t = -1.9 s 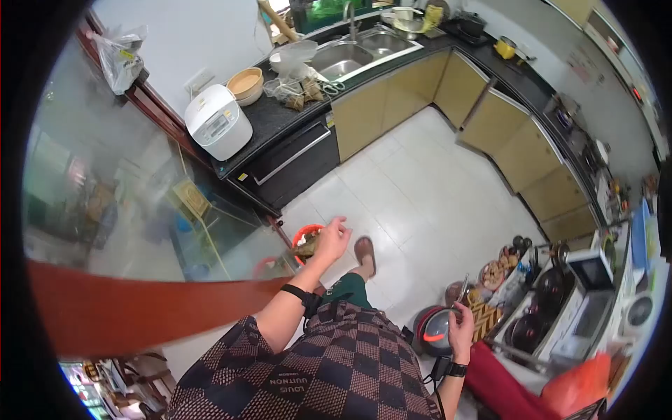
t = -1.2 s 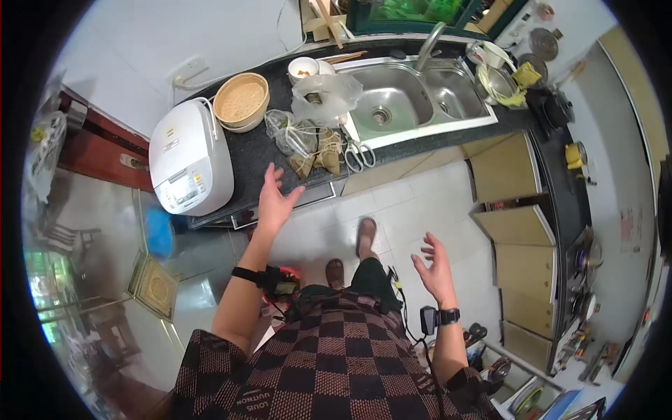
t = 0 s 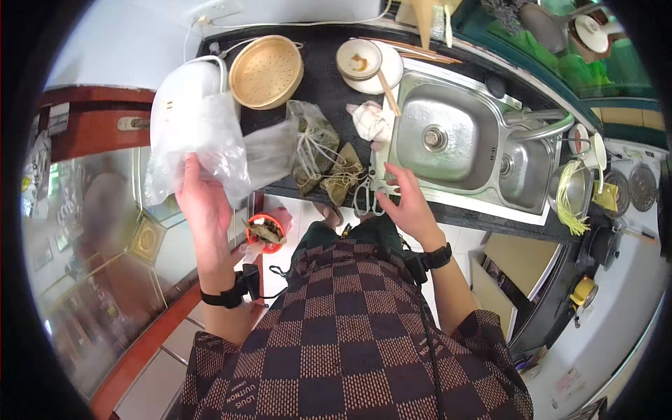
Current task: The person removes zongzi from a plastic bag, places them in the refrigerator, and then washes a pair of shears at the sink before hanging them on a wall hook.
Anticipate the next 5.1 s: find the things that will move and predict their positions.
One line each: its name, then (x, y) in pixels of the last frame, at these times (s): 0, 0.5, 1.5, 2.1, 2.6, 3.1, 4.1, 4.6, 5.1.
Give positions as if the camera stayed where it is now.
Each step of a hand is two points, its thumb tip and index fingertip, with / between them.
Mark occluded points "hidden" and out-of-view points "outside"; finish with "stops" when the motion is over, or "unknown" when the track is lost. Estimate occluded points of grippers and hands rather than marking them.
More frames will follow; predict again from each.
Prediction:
large translucent plastic bag: (215, 155) (217, 178) (210, 174) (218, 173) (212, 172) (206, 174) (159, 188) stops
small clear stained plastic bag: (313, 136) (313, 136) (313, 136) (313, 136) (299, 131) (299, 137) (199, 201) (211, 198) (222, 201)
left hand: (188, 153)/(194, 139) (218, 179)/(209, 164) (201, 172)/(201, 168) (195, 153)/(193, 148) (204, 152)/(195, 144) (199, 171)/(179, 163) (190, 194)/(221, 176) (194, 186)/(217, 178) (209, 179)/(226, 174)
right hand: (381, 195)/(390, 164) (320, 190)/(332, 155) (253, 186)/(257, 163) (279, 161)/(282, 140) (301, 158)/(302, 148) (299, 157)/(302, 148) (193, 218)/(190, 210) (192, 211)/(189, 194) (211, 210)/(208, 194)

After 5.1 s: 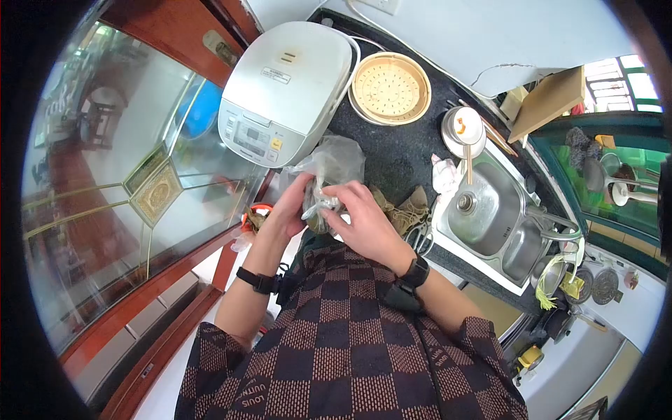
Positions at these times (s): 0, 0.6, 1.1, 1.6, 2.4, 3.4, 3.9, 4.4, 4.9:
large translucent plastic bag: (336, 157) (336, 157) (341, 159) (346, 162) (360, 156) (367, 145) (374, 141) (378, 147) (378, 147)
small clear stained plastic bag: (320, 202) (330, 190) (336, 177) (348, 170) (353, 160) (355, 151) (364, 160) (366, 165) (364, 166)
left hand: (314, 171)/(332, 175) (318, 170)/(323, 166) (317, 158)/(321, 153) (319, 152)/(325, 155) (332, 147)/(337, 153) (335, 141)/(336, 144) (340, 154)/(342, 143) (356, 163)/(357, 155) (358, 165)/(356, 157)
right hand: (329, 214)/(327, 193) (331, 200)/(336, 174) (372, 173)/(379, 171) (387, 166)/(379, 174) (391, 170)/(386, 180) (362, 168)/(376, 159) (386, 162)/(386, 155) (386, 164)/(383, 162) (372, 171)/(374, 171)

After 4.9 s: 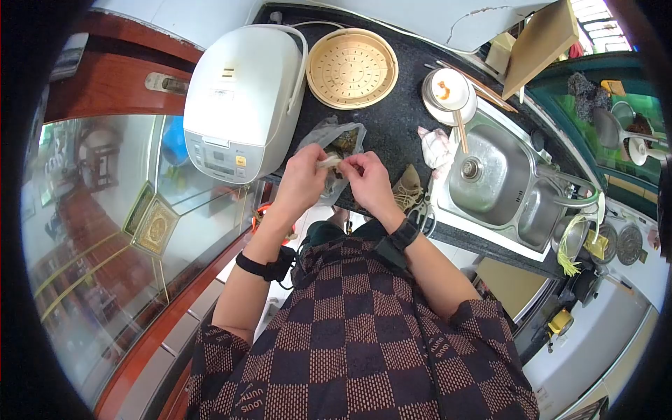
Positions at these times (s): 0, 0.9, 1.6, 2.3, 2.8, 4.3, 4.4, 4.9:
small clear stained plastic bag: (332, 163) (333, 161) (338, 164) (340, 167) (342, 163) (341, 170) (346, 170) (350, 164)
left hand: (324, 163)/(321, 156) (306, 162)/(308, 153) (314, 169)/(321, 167) (318, 174)/(319, 179) (329, 169)/(321, 162) (326, 153)/(335, 156) (331, 152)/(340, 152) (347, 179)/(343, 187)
right hand: (342, 166)/(345, 164) (357, 156)/(353, 172) (350, 156)/(357, 166) (361, 158)/(366, 166) (342, 166)/(362, 171) (347, 198)/(354, 176) (348, 191)/(358, 176) (359, 172)/(365, 173)

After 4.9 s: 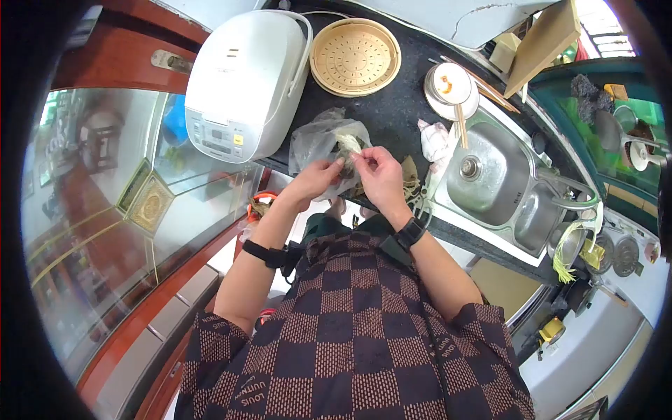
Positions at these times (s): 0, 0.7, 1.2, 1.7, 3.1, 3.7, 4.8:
large translucent plastic bag: (320, 142) (320, 142) (320, 142) (320, 142) (328, 136) (324, 130) (318, 126)
small clear stained plastic bag: (348, 149) (351, 151) (349, 156) (345, 157) (338, 159) (340, 152) (329, 151)
left hand: (343, 164)/(339, 173) (338, 155)/(346, 159) (343, 154)/(351, 157) (337, 147)/(349, 147) (332, 147)/(328, 143) (335, 154)/(325, 141) (320, 148)/(311, 136)
right hand: (355, 156)/(361, 158) (354, 167)/(359, 164) (351, 172)/(357, 168) (350, 170)/(358, 168) (347, 151)/(352, 150) (355, 152)/(356, 151) (345, 160)/(346, 156)

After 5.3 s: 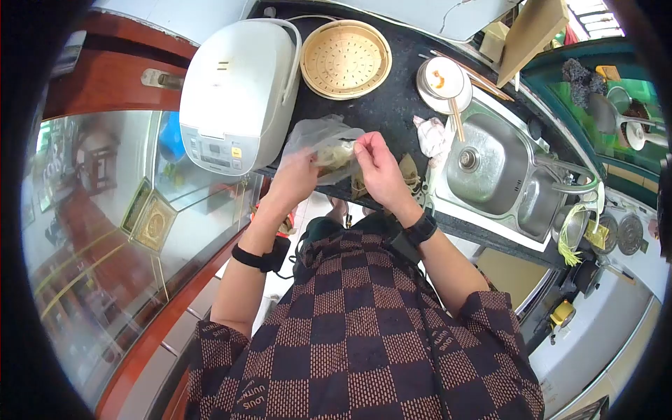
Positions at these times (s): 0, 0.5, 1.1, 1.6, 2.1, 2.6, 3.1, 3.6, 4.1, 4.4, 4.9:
large translucent plastic bag: (318, 142) (320, 139) (323, 144) (323, 143) (323, 144) (320, 146) (321, 142) (321, 142) (315, 150) (312, 155) (308, 165)
small clear stained plastic bag: (335, 155) (327, 155) (324, 175) (323, 181) (322, 180) (326, 183) (328, 175) (326, 171) (319, 203) (295, 214) (262, 243)
left hand: (314, 166)/(312, 158) (311, 151)/(306, 151) (317, 154)/(313, 147) (311, 161)/(316, 152) (317, 160)/(323, 157) (315, 151)/(318, 156) (310, 162)/(321, 161) (302, 157)/(315, 154) (293, 180)/(303, 183) (256, 215)/(266, 208) (246, 250)/(249, 243)
right hand: (357, 146)/(359, 147) (342, 167)/(342, 164) (322, 204)/(322, 198) (341, 173)/(340, 172) (335, 176)/(337, 181) (341, 180)/(332, 181) (340, 178)/(339, 174) (340, 177)/(345, 174) (353, 175)/(361, 158) (333, 188)/(349, 159) (328, 199)/(340, 181)

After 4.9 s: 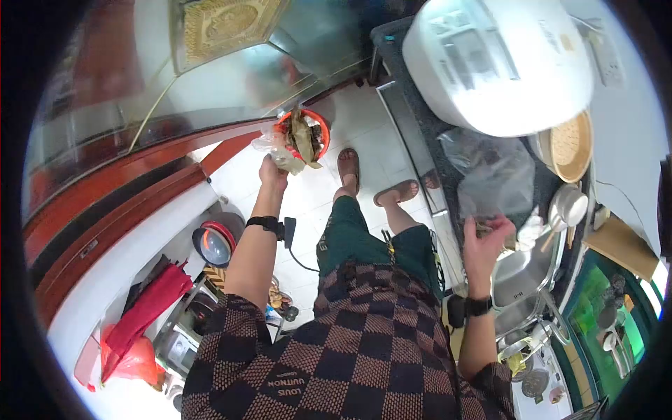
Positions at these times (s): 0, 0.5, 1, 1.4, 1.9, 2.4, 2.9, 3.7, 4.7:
large translucent plastic bag: (491, 176) (493, 172) (550, 199) (558, 201) (503, 198) (412, 270) (303, 307) (181, 332) (77, 226)
small clear stained plastic bag: (281, 153) (301, 142) (303, 148) (303, 148) (303, 148) (303, 148) (303, 148) hidden hidden
bunch of string-tied zongzi: (506, 246) (506, 246) (506, 246) (506, 246) (495, 246) (484, 232) (501, 242) (167, 309) (69, 214)
left hand: (270, 152)/(278, 146) (291, 130)/(289, 135) (480, 229)/(500, 180) (518, 207)/(554, 167) (515, 187)/(510, 173) (400, 268)/(384, 267) (271, 306)/(273, 308) (186, 334)/(158, 307) (77, 221)/(76, 217)
right hand: (472, 219)/(496, 217) (474, 209)/(482, 201) (559, 248)/(564, 249) (536, 256)/(544, 250) (499, 271)/(510, 264) (498, 251)/(501, 254) (513, 258)/(511, 252) (163, 333)/(162, 325) (64, 217)/(62, 211)

